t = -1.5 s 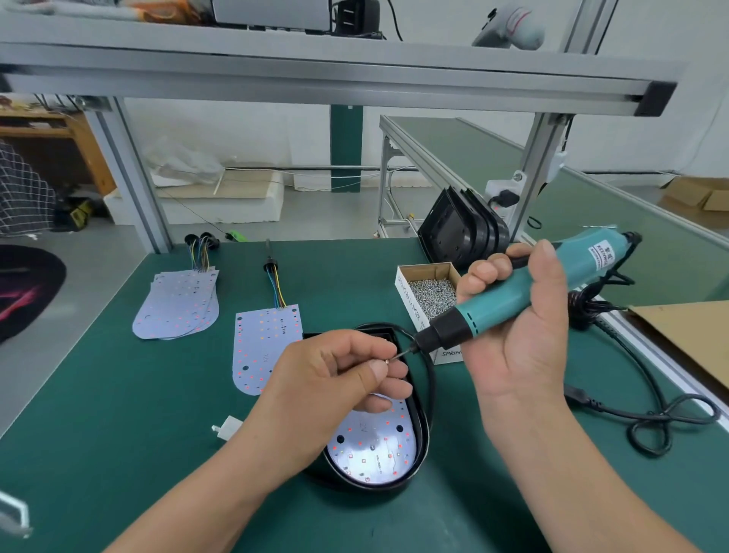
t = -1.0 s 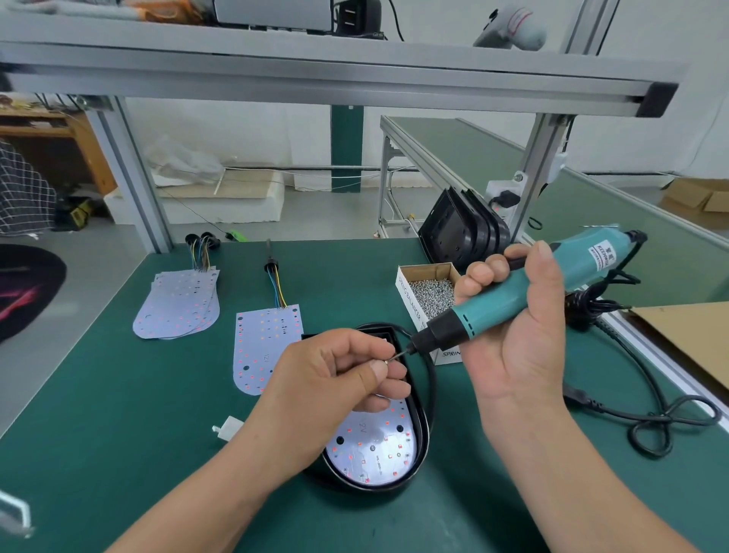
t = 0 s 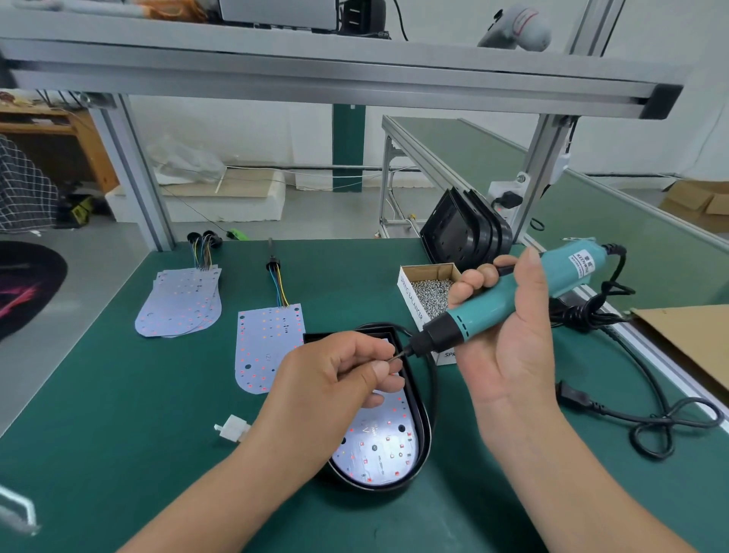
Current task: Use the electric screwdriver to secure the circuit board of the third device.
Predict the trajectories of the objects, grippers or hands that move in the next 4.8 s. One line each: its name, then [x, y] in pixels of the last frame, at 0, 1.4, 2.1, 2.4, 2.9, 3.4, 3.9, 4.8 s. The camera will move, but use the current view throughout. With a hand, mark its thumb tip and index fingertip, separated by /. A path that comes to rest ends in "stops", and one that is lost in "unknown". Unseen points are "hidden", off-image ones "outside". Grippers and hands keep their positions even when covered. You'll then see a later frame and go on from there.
teal electric screwdriver: [503, 299] [497, 295] [489, 290] [476, 282] [462, 273] [485, 271] [481, 283] [499, 276]
left hand: [372, 368]/[388, 357] [346, 365]/[342, 358] [347, 366]/[340, 361] [342, 367]/[332, 365] [340, 369]/[324, 367] [343, 368]/[326, 376] [287, 327]/[298, 314] [349, 342]/[361, 336]
right hand: [520, 249]/[498, 265] [493, 256]/[483, 272] [469, 260]/[470, 275] [437, 266]/[443, 272] [421, 262]/[432, 278] [467, 244]/[450, 248] [483, 246]/[463, 257] [522, 228]/[496, 243]

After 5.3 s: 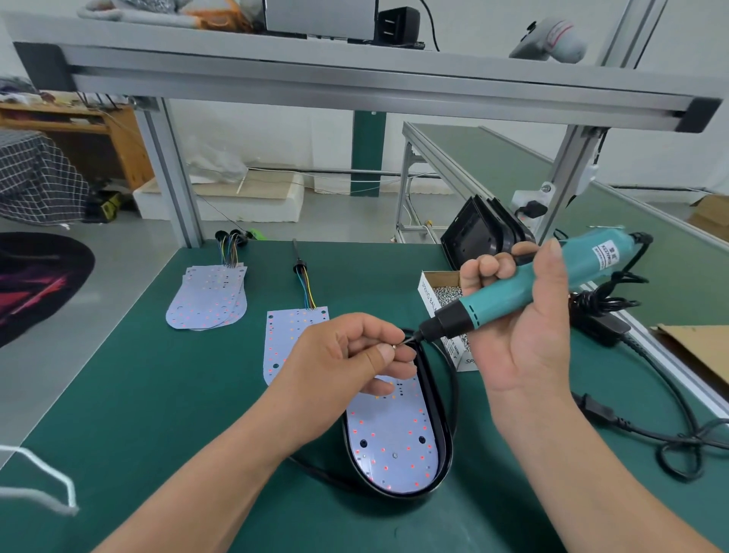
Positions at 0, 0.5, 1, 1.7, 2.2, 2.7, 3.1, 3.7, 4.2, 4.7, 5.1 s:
teal electric screwdriver: [521, 286] [518, 286] [512, 292] [509, 292] [477, 298] [468, 297] [458, 286] [452, 287] [503, 277] [579, 354] [558, 379]
small silver screw: [395, 347] [395, 347] [388, 342] [391, 345] [370, 365] [362, 370] [358, 371] [356, 373] hidden hidden hidden
left hand: [377, 352]/[394, 343] [379, 352]/[394, 343] [373, 349]/[389, 337] [372, 378]/[351, 319] [377, 392]/[372, 356] [378, 391]/[371, 358] [378, 392]/[371, 358] [377, 392]/[368, 368] [379, 393]/[371, 364] [368, 366]/[368, 347] [364, 348]/[368, 334]
right hand: [541, 240]/[515, 254] [537, 241]/[514, 256] [549, 253]/[508, 262] [541, 250]/[504, 261] [481, 257]/[461, 270] [465, 262]/[450, 273] [436, 261]/[425, 268] [438, 267]/[417, 265] [503, 250]/[473, 245] [547, 321]/[555, 314] [525, 332]/[550, 310]

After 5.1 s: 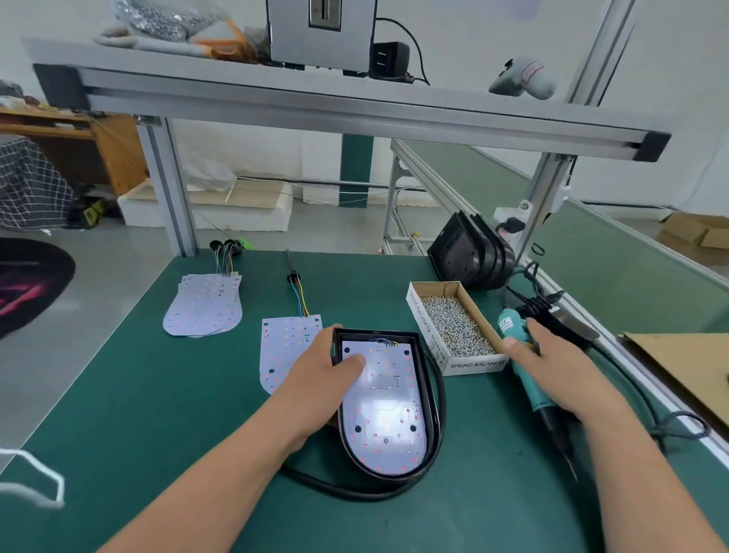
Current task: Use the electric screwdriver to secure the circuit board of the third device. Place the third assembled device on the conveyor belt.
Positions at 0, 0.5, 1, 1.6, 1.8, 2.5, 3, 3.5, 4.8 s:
teal electric screwdriver: [534, 382] [526, 366] stops
black casing with fitted LED board: [384, 404] [372, 366] [395, 394] [388, 416] [388, 434] [398, 416] [509, 374] [727, 337] outside
left hand: [357, 353]/[361, 340] [334, 342]/[343, 327] [369, 327]/[359, 343] [374, 350]/[390, 350] [391, 370]/[404, 372] [378, 360]/[393, 363] [373, 346]/[395, 352] [387, 363]/[411, 374] [398, 362]/[417, 377]
right hand: [505, 338]/[527, 319] [448, 458]/[427, 422] [442, 378]/[455, 390] [454, 375]/[449, 370] [461, 361]/[453, 311] [441, 364]/[427, 371] [555, 342]/[535, 326] outside [554, 281]/[546, 291]

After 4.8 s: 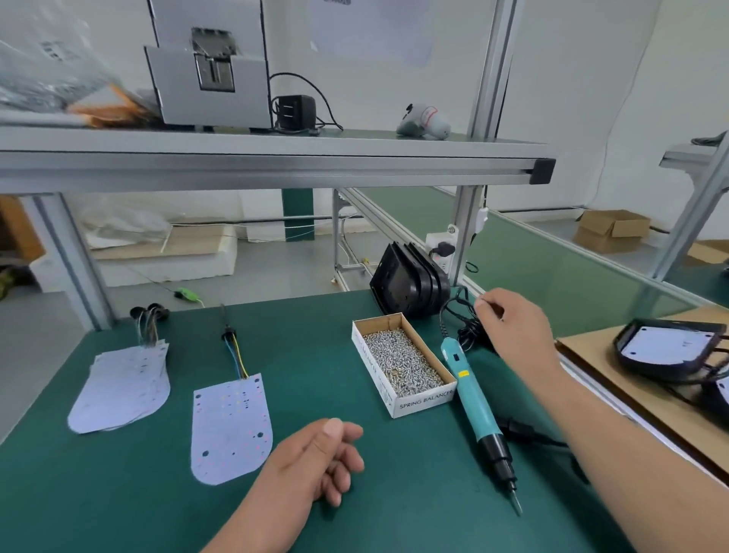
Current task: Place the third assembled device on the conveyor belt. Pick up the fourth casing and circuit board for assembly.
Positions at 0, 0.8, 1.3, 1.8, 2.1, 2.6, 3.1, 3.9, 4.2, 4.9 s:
empty black plastic casing: [394, 282] [387, 282] [385, 273] [349, 349] [352, 409] [344, 454] [341, 482] stops
white LED circuit board with cable: [230, 428] [230, 428] [230, 428] [230, 428] [230, 428] [230, 428] [230, 428] [222, 396] [237, 395] [230, 384]
left hand: [338, 420]/[361, 429] [336, 424]/[361, 435] [335, 421]/[359, 434] [268, 391]/[277, 402] [230, 399]/[188, 379] [241, 418]/[222, 377] [254, 418]/[222, 386] [243, 395]/[179, 361] [234, 380]/[240, 371] [220, 370]/[246, 348]
right hand: [483, 302]/[478, 312] [419, 282]/[417, 280] [421, 275]/[420, 272] [394, 354]/[381, 336] [403, 422]/[386, 378] [385, 490]/[356, 454] [304, 364]/[304, 372] [266, 349]/[270, 357] [314, 323]/[302, 314] [263, 374]/[287, 390]

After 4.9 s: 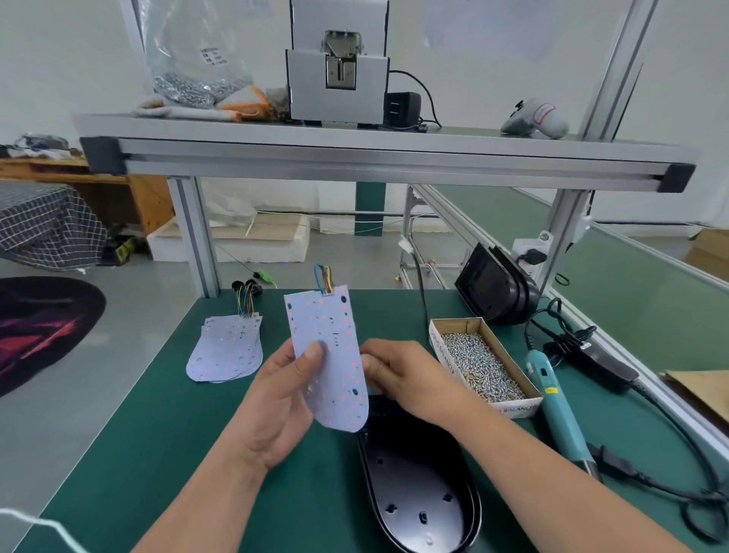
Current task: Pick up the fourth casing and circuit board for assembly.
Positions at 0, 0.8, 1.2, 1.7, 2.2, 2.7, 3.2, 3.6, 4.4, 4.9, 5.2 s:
empty black plastic casing: [419, 473] [419, 473] [419, 473] [419, 473] [419, 473] [431, 481] [426, 468] [428, 411] [404, 416] [342, 353] [355, 373]
white LED circuit board with cable: [329, 359] [319, 369] [341, 376] [354, 385] [370, 392] [367, 380] [359, 372] [376, 381] [365, 372] [304, 332] [312, 348]
left hand: [319, 346]/[340, 329] [326, 356]/[331, 370] [336, 356]/[347, 365] [346, 366]/[361, 365] [358, 371]/[370, 372] [351, 363]/[370, 355] [345, 355]/[380, 356] [359, 364]/[382, 356] [345, 349]/[361, 341] [287, 325]/[318, 316] [293, 339]/[313, 329]
right hand: [353, 356]/[371, 375] [463, 331]/[461, 318] [474, 322]/[469, 323] [455, 375]/[441, 384] [432, 408]/[424, 407] [423, 410]/[419, 405] [411, 396]/[415, 394] [444, 356]/[445, 340] [451, 371]/[413, 346] [437, 380]/[439, 401] [481, 355]/[469, 339]

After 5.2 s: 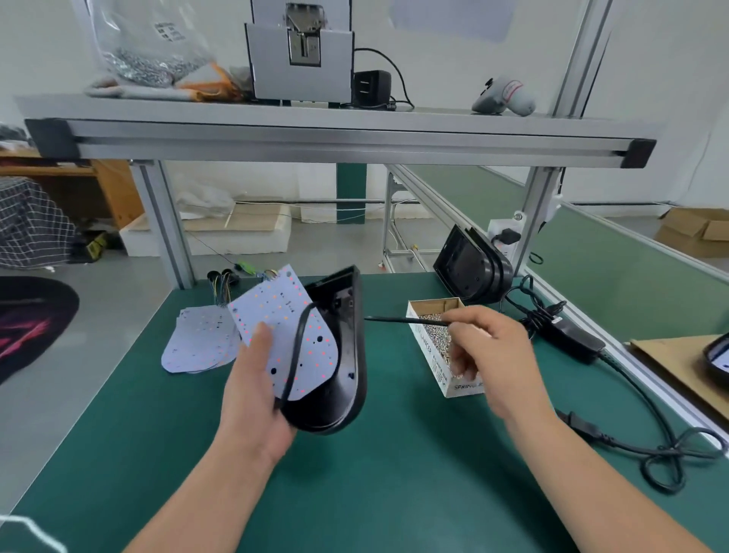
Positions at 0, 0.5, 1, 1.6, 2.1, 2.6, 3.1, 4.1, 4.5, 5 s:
empty black plastic casing: [333, 356] [364, 363] [367, 378] [390, 338] [417, 322] [416, 336] [403, 325] [408, 328] [444, 360] [415, 335]
white LED circuit board with cable: [285, 332] [296, 335] [309, 333] [247, 309] [372, 384] [357, 379] [339, 363] [354, 364] [384, 391] [362, 365]
left hand: [267, 324]/[289, 314] [276, 331]/[303, 319] [285, 328]/[324, 320] [240, 312]/[258, 297] [352, 364]/[377, 360] [354, 356]/[374, 358] [327, 341]/[358, 343] [336, 342]/[367, 342] [371, 366]/[396, 369] [354, 347]/[373, 344]
right hand: [455, 332]/[443, 317] [457, 313]/[448, 317] [410, 333]/[405, 326] [420, 343]/[422, 343] [421, 326]/[418, 345] [422, 327]/[408, 311] [398, 352]/[393, 352] [392, 351]/[390, 345] [412, 374]/[410, 378] [420, 352]/[400, 347]

